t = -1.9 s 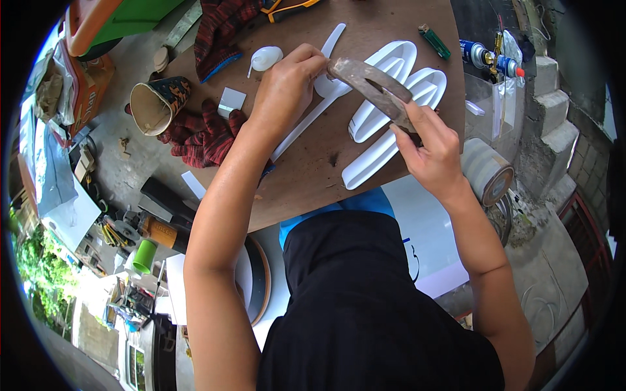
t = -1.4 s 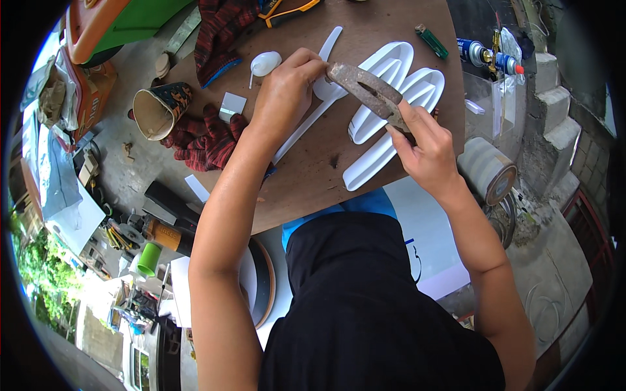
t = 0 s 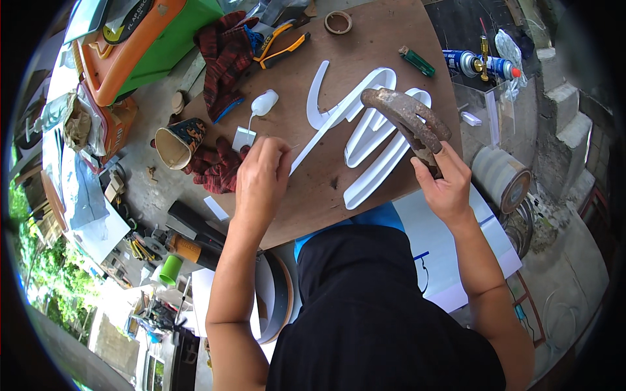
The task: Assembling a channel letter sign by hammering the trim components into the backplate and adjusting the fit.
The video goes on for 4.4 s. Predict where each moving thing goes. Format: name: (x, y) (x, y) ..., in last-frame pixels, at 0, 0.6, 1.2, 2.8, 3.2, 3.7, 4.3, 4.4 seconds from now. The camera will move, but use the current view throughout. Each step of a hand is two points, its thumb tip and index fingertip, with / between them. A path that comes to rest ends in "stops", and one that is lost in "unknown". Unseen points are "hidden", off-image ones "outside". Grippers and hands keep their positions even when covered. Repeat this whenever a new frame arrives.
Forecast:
rusty claw hammer: (413, 122) (409, 123) (384, 117) (370, 119) (388, 111) (422, 111) (417, 119) (415, 119)
left hand: (285, 150)/(282, 141) (312, 99)/(324, 92) (314, 96)/(317, 93) (317, 100)/(319, 92) (307, 111)/(309, 98) (271, 151)/(259, 148) (316, 104)/(317, 96) (320, 94)/(322, 87)
right hand: (418, 159)/(423, 129) (413, 160)/(419, 128) (395, 154)/(400, 122) (386, 146)/(384, 115) (398, 147)/(402, 117) (423, 152)/(430, 123) (419, 156)/(427, 124) (418, 156)/(426, 124)

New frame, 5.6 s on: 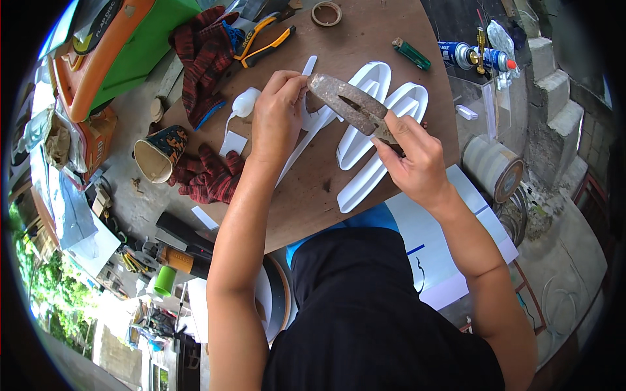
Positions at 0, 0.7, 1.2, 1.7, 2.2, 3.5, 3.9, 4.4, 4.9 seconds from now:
rusty claw hammer: (360, 110) (357, 106) (423, 104) (416, 109) (413, 114) (363, 95) (372, 99) (442, 137) (439, 176)
left hand: (304, 88)/(306, 80) (305, 89)/(309, 80) (259, 160)/(254, 145) (257, 164)/(250, 159) (315, 69)/(317, 63) (305, 74)/(311, 64) (311, 73)/(314, 66) (301, 107)/(296, 83) (277, 179)/(273, 169)
right hand: (379, 141)/(380, 106) (378, 139)/(375, 106) (420, 143)/(431, 117) (416, 150)/(428, 121) (414, 154)/(424, 123) (381, 130)/(382, 95) (383, 130)/(385, 96) (432, 176)/(446, 151) (427, 192)/(431, 190)

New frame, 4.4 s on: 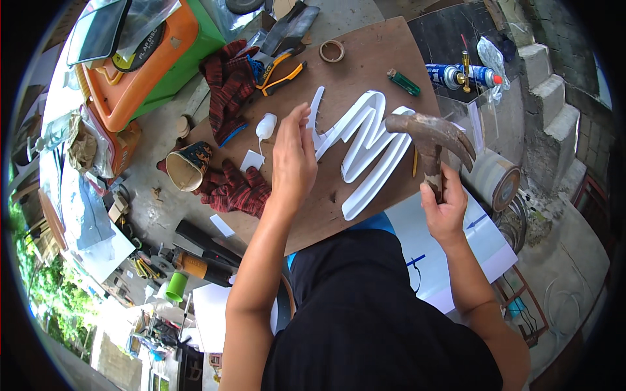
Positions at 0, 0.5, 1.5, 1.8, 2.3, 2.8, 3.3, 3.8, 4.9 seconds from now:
rusty claw hammer: (430, 152) (434, 196) (436, 167) (439, 174) (447, 174) stops
left hand: (311, 130)/(307, 110) (290, 191)/(287, 182) (331, 189)/(321, 180) (323, 174)/(313, 161) (318, 162)/(312, 150) (317, 161)/(314, 155) (306, 133)/(305, 133) (306, 134)/(304, 136) (289, 135)/(287, 138)
right hand: (422, 186)/(433, 164) (422, 201)/(425, 200) (423, 158)/(434, 158) (419, 147)/(425, 148) (394, 144)/(396, 144) (394, 142)/(394, 140) (399, 129)/(399, 131) (399, 129)/(397, 130) (388, 109)/(385, 109)

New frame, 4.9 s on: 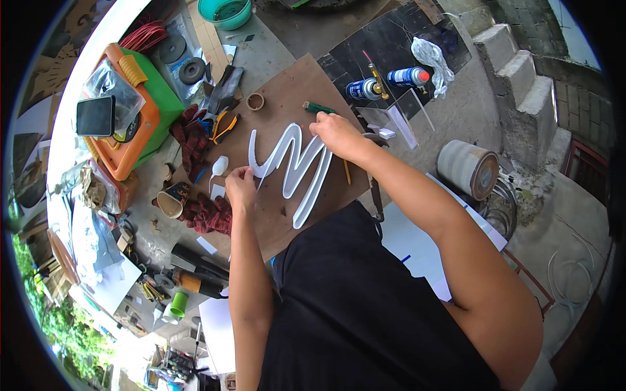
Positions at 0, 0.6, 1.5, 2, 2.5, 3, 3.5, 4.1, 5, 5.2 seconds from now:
white M-shaped channel letter: (296, 168) (297, 169) (296, 169) (296, 170) (298, 169) (298, 165) (298, 164) (299, 163) (296, 157) (303, 157)
left hand: (248, 168)/(248, 170) (252, 168)/(253, 170) (283, 182)/(281, 180) (283, 186)/(279, 187) (289, 188)/(283, 177) (297, 187)/(289, 179) (302, 189)/(293, 179) (303, 189)/(295, 178) (306, 189)/(296, 176) (303, 185)/(295, 172)
right hand: (320, 132)/(319, 133) (324, 133)/(320, 133) (318, 133)/(317, 134) (319, 135)/(317, 135) (307, 131)/(311, 124) (303, 128)/(308, 125) (308, 128)/(312, 127) (308, 126)/(315, 125) (300, 118)/(320, 118) (322, 100)/(334, 106)

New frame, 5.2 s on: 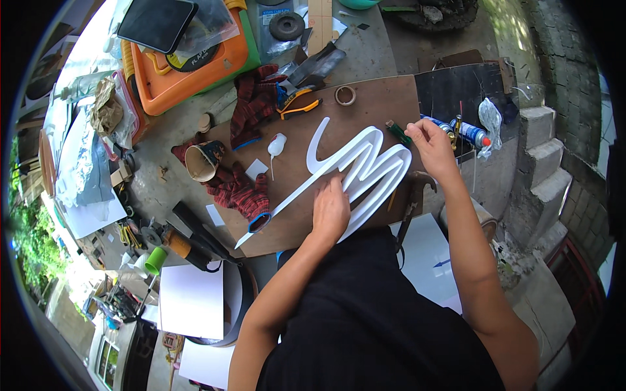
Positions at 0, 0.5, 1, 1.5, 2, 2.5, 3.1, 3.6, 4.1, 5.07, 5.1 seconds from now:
white M-shaped channel letter: (362, 170) (350, 175) (349, 180) (268, 254) (211, 375) (218, 358) (256, 364) (268, 320) (275, 295) (283, 212) (283, 213)
small piece of brown tape: hidden hidden hidden hidden hidden hidden hidden hidden (338, 233) (380, 141) (377, 139)
left hand: (343, 193)/(341, 178) (330, 191)/(329, 178) (331, 199)/(330, 187) (277, 271)/(279, 250) (229, 366)/(237, 350) (242, 351)/(224, 324) (265, 357)/(259, 330) (274, 328)/(274, 316) (272, 309)/(269, 292) (275, 227)/(271, 216) (275, 227)/(271, 216)
right hand: (406, 126)/(409, 135) (405, 152)/(398, 157) (397, 166)/(385, 166) (360, 187)/(351, 183) (311, 339)/(304, 359) (273, 372)/(239, 375) (297, 349)/(284, 358) (301, 330)/(292, 332) (337, 256)/(336, 250) (378, 158)/(383, 153) (375, 157)/(380, 152)

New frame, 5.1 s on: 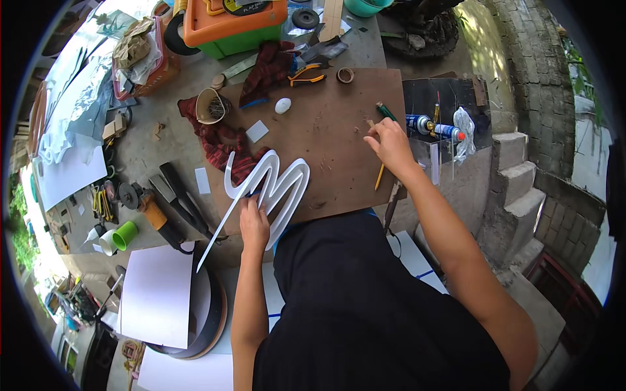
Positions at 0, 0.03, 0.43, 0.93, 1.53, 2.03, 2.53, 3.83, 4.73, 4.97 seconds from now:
small piece of brown tape: (371, 124) (368, 121) (365, 125) (361, 129) (370, 104) (373, 168) (359, 190) hidden hidden hidden
left hand: (261, 208)/(258, 195) (261, 207)/(258, 195) (264, 208)/(260, 196) (267, 207)/(262, 195) (270, 206)/(263, 194) (310, 211)/(305, 198) (356, 202)/(348, 195) (257, 266)/(255, 263) (233, 278)/(234, 275) (234, 278)/(234, 275)
right hand: (368, 139)/(372, 136) (366, 137)/(370, 134) (364, 121)/(364, 122) (365, 126)/(369, 125) (368, 107)/(374, 106) (375, 177)/(370, 178) (363, 203)/(353, 198) (358, 150)/(352, 129) (356, 144)/(359, 128) (354, 137)/(356, 129)

